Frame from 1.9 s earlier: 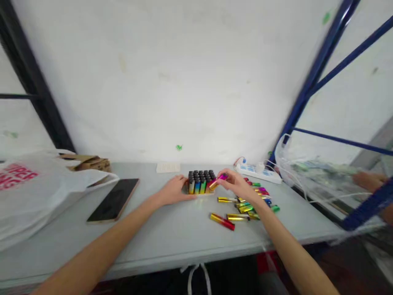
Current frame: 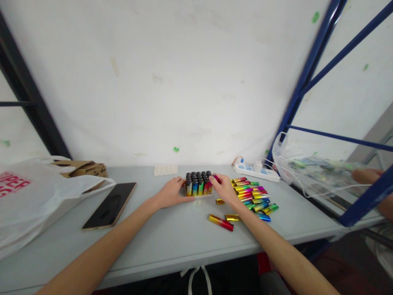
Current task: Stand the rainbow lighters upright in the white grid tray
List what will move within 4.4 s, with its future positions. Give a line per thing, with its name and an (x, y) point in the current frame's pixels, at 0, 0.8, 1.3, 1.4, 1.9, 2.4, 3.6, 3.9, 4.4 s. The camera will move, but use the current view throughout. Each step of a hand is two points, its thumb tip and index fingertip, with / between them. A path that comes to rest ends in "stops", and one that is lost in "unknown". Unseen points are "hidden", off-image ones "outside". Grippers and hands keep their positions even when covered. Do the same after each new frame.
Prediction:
white grid tray full of lighters: (198, 189) (199, 189) (198, 189) (198, 190) (199, 189) (200, 172) stops
white grid tray: (166, 170) (166, 170) (166, 170) (166, 170) (166, 170) (166, 170) (197, 191) stops
pink and gold lighter: (217, 179) (212, 186) (211, 186) (212, 186) (211, 185) (210, 169) stops
gold and silver lighter: (220, 202) (220, 202) (220, 202) (220, 202) (220, 202) (220, 202) (220, 202) (220, 202) (218, 191)
left hand: (195, 198)/(188, 189) (195, 199)/(188, 189) (195, 199)/(188, 189) (195, 199)/(188, 189) (194, 196)/(189, 182) (196, 179)/(190, 164) (192, 200)/(188, 184) (194, 197)/(188, 184) (191, 196)/(185, 183)
right hand: (209, 177)/(214, 185) (211, 183)/(211, 183) (210, 185)/(210, 185) (210, 186)/(211, 186) (213, 181)/(213, 171) (220, 176)/(218, 176) (231, 202)/(227, 187) (218, 200)/(216, 194) (210, 185)/(212, 185)

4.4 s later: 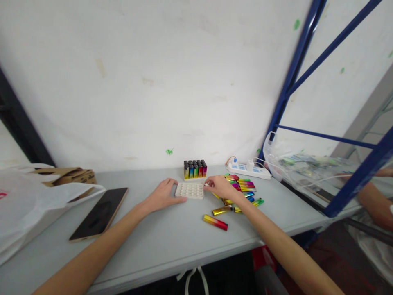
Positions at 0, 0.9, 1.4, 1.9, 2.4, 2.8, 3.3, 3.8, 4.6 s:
white grid tray: (190, 191) (198, 192) stops
gold and silver lighter: (212, 192) (209, 176) (208, 178) (195, 186) (189, 184) stops
red and gold lighter: (216, 222) (216, 222) (216, 222) (216, 222) (216, 222) (216, 222) (216, 195) (207, 167) (206, 174)
left hand: (186, 199)/(180, 185) (191, 204)/(187, 190) stops
right hand: (204, 186)/(207, 186) (203, 174)/(209, 182) (201, 176)/(207, 184) (194, 179)/(200, 186) (187, 184)/(191, 187) (207, 206)/(210, 201) (217, 197)/(216, 195) (204, 162)/(201, 165) (199, 171)/(203, 181)

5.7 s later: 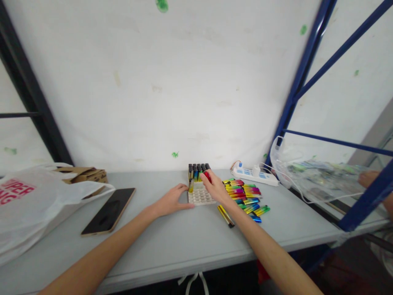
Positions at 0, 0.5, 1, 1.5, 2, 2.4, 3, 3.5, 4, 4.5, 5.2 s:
red and gold lighter: (208, 176) (195, 187) (191, 187) stops
gold and silver lighter: (226, 216) (226, 216) (226, 216) (216, 207) (203, 172) (206, 176) (209, 181) (206, 183) (201, 186) (192, 190) (191, 193)
right hand: (202, 175)/(204, 181) (194, 185)/(199, 190) (198, 190)/(203, 191) (216, 210)/(212, 205) (202, 172)/(204, 169) (205, 170)/(202, 174) (209, 173)/(211, 185) (206, 176)/(209, 188) (198, 178)/(195, 184) (192, 186)/(196, 189) (188, 191)/(195, 189)

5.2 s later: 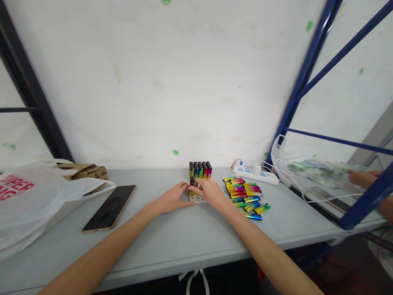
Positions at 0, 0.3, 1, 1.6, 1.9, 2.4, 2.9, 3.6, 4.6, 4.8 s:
red and gold lighter: hidden hidden hidden hidden (211, 174) (214, 179) (211, 181) (210, 182) (197, 188) (195, 191)
right hand: (189, 189)/(195, 187) (221, 173)/(222, 175) (220, 174)/(223, 176) unknown

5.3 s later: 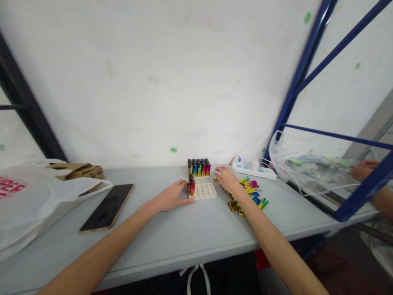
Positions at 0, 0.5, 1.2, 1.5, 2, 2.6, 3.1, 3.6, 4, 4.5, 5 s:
red and gold lighter: hidden hidden (222, 169) (221, 170) (217, 164) (211, 170) (213, 174) (209, 176) (208, 179) (205, 179) (194, 190)
right hand: (215, 173)/(215, 172) (221, 176)/(223, 168) (223, 175)/(219, 172) (225, 170)/(219, 165) (216, 162)/(215, 163) (205, 167)/(205, 172) (211, 166)/(215, 179) (206, 168)/(209, 183) (206, 171)/(209, 183) (202, 170)/(199, 177) (193, 186)/(196, 189)

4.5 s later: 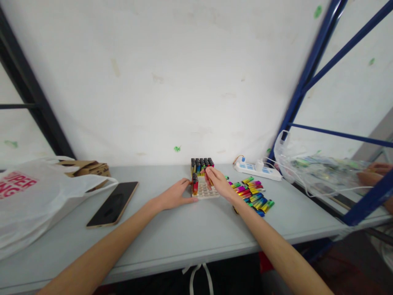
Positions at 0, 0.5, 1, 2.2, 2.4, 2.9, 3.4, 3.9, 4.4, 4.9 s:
red and gold lighter: (209, 179) (198, 189) (196, 191) (191, 193) stops
green and gold lighter: hidden hidden hidden (217, 172) (216, 174) (214, 176) (212, 177) (212, 175) (200, 180) (198, 181)
right hand: (206, 169)/(202, 176) (196, 185)/(199, 188) (214, 167)/(211, 167) (215, 166)/(221, 174) (213, 166)/(213, 172) (212, 168)/(217, 180) (210, 168)/(215, 182) (212, 166)/(206, 175) (201, 179)/(201, 175) (211, 171)/(209, 173)

